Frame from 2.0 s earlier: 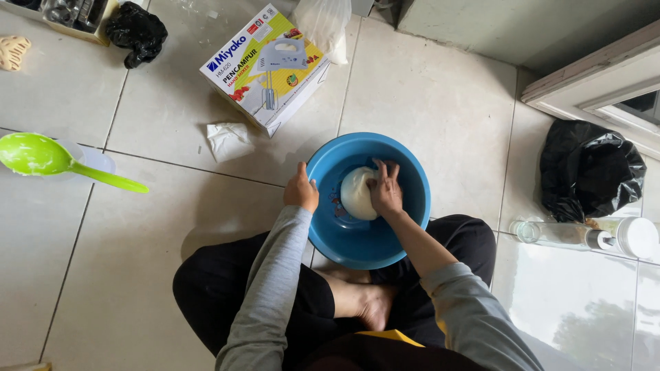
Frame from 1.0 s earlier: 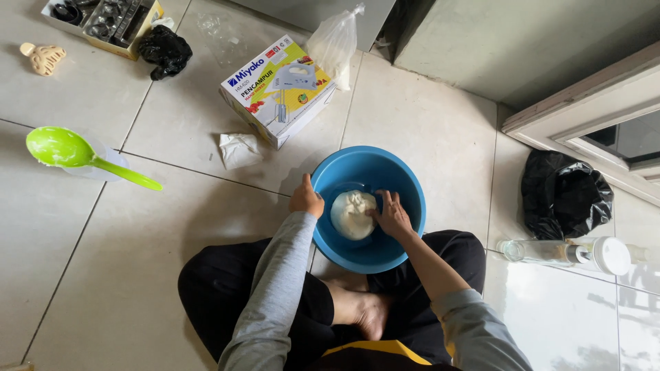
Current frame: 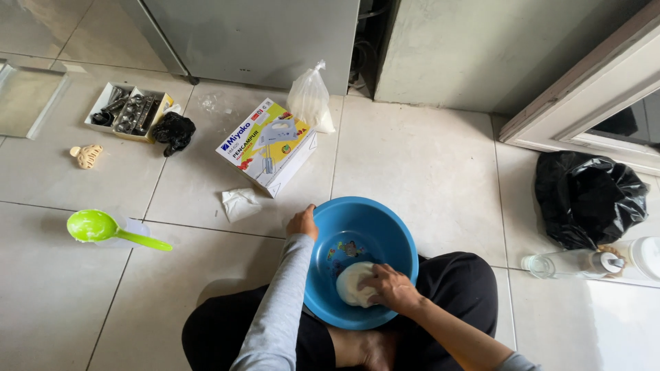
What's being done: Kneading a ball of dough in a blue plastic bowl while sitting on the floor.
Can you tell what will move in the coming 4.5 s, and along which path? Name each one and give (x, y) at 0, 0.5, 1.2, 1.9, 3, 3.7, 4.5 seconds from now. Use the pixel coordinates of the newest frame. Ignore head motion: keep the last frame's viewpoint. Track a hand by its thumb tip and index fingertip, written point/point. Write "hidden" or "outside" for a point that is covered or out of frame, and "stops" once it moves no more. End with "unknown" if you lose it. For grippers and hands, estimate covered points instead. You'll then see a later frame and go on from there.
white dough ball: (359, 284) (349, 245) (377, 277) (347, 258) (348, 265) (363, 232) (350, 250)
blue plastic bowl: (358, 263) (362, 252) (366, 258) (363, 254) stops
left hand: (308, 220)/(312, 208) (314, 224)/(306, 210) (317, 229)/(312, 212) (316, 224)/(306, 210) (314, 228)/(302, 214) stops
right hand: (373, 298)/(362, 285) (334, 232)/(336, 228) (381, 280)/(382, 265) (321, 258)/(326, 244) (329, 282)/(326, 251) (358, 249)/(366, 229) (336, 257)/(330, 257)

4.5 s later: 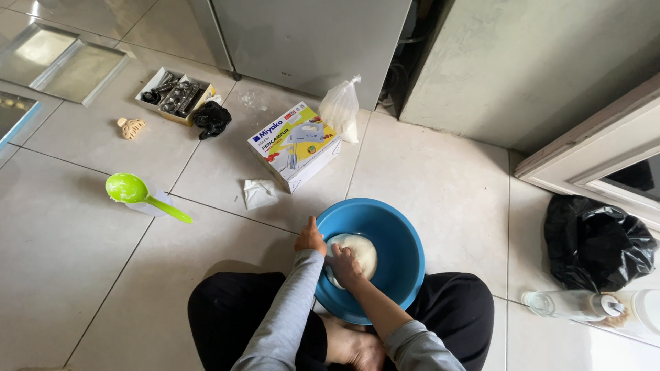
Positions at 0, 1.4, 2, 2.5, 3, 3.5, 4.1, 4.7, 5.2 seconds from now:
white dough ball: (352, 259) (352, 274) (368, 283) (360, 265) (364, 266) (370, 279) (364, 255) (363, 265) (365, 277)
right hand: (337, 263)/(331, 262) (322, 272)/(336, 268) (351, 306)/(355, 276) (332, 253)/(346, 248) (338, 248)/(348, 243) (357, 297)/(367, 285) (340, 240)/(353, 238) (351, 257)/(357, 254) (349, 276)/(363, 268)

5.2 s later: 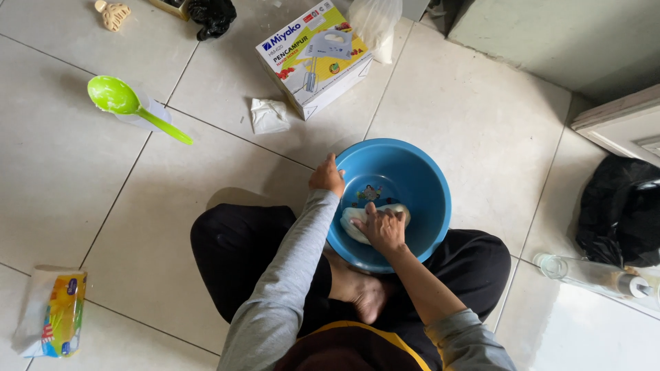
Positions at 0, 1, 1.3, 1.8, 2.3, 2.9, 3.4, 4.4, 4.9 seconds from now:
white dough ball: (373, 222) (374, 209) (376, 218) (376, 224) (373, 211) (370, 199) (368, 202) (376, 220) (373, 211)
blue plastic bowl: (387, 205) (388, 205) (389, 206) (386, 205) (387, 206) (374, 202) (374, 202) (384, 212) (383, 204)
left hand: (341, 170)/(332, 158) (342, 171)/(333, 160) (341, 171)/(332, 160) (338, 174)/(327, 162) (339, 177)/(330, 167) (325, 218)/(311, 212) (332, 169)/(322, 158) (345, 175)/(333, 166) (335, 177)/(322, 167)
right hand: (356, 219)/(372, 212) (358, 176)/(375, 175) (365, 204)/(372, 200) (370, 241)/(371, 231) (364, 190)/(368, 181) (344, 205)/(343, 188) (403, 182)/(404, 181) (364, 235)/(361, 235) (346, 213)/(345, 211)

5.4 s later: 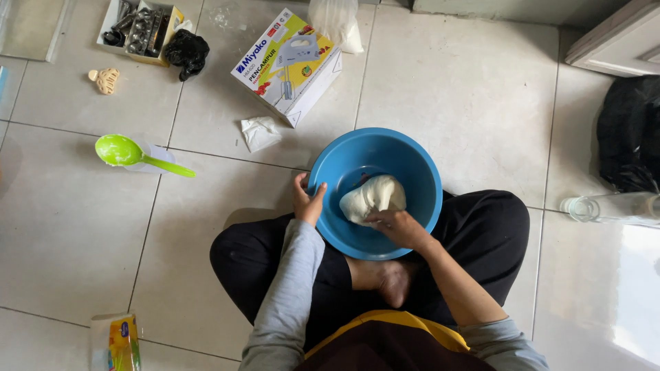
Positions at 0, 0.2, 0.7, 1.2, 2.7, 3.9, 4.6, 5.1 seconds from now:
white dough ball: (372, 201) (372, 210) (373, 203) (371, 218) (369, 211) (388, 216) (380, 221) (373, 221)
blue plastic bowl: (375, 193) (372, 202) (376, 195) (378, 193) (383, 204) stops
left hand: (327, 185)/(305, 176) (321, 181)/(311, 170) (321, 190)/(308, 183) (324, 191)/(312, 186) (337, 178)/(326, 170) (330, 184)/(319, 171) (329, 187)/(318, 173) (329, 188)/(317, 176)
right hand: (366, 226)/(377, 219) (406, 191)/(403, 184) (399, 166)/(395, 184) (349, 221)/(358, 204) (340, 192)/(349, 194) (429, 185)/(420, 203) (395, 231)/(394, 226) (384, 218)/(387, 215)

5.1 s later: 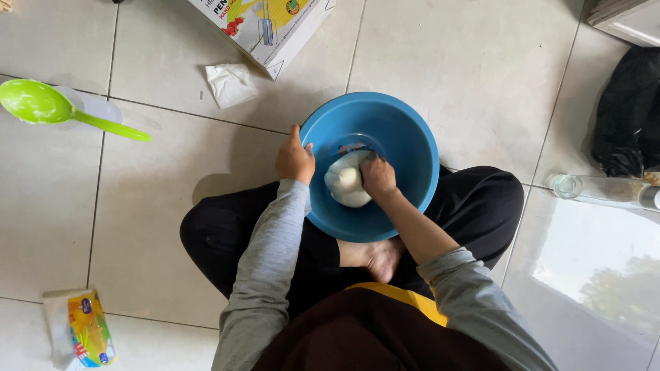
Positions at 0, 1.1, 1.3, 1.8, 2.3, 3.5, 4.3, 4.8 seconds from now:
white dough ball: (354, 178) (363, 183) (368, 182) (365, 179) (367, 160) (357, 174) (356, 166) (358, 174)
blue plastic bowl: (367, 167) (370, 163) (371, 163) (370, 169) (366, 151) (365, 164) (366, 156) (368, 161)
left hand: (309, 143)/(296, 128) (310, 142)/(297, 128) (311, 143)/(297, 129) (311, 153)/(296, 139) (306, 162)/(289, 155) (306, 151)/(296, 140) (305, 149)/(289, 134) (309, 149)/(294, 134)
right hand: (365, 176)/(368, 173) (365, 196)/(367, 187) (385, 192)/(385, 190) (367, 171)/(369, 171) (365, 159)/(362, 156) (360, 183)/(363, 189) (344, 171)/(350, 166) (395, 145)/(390, 147)

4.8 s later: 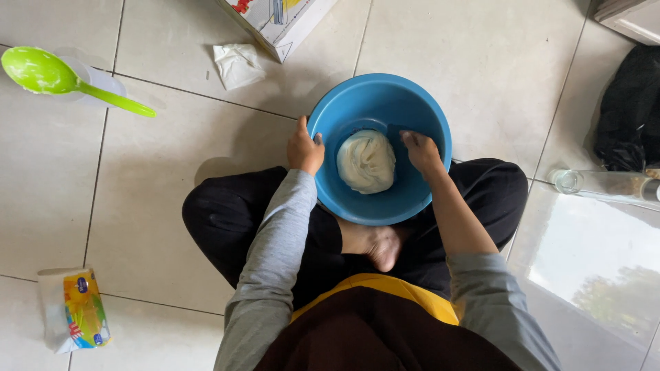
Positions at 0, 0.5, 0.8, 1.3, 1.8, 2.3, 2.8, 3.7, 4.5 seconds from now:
white dough ball: (366, 162) (364, 164) (359, 176) (365, 186) (359, 169) (365, 171) (406, 167) (371, 154) (365, 155)
right hand: (405, 134)/(400, 136) (350, 133)/(360, 135) (344, 178)/(352, 172) (348, 193)/(359, 168) (327, 166)/(337, 153) (335, 160)/(355, 156) (448, 154)/(445, 156) (387, 160)/(390, 155) (364, 114)/(368, 110)

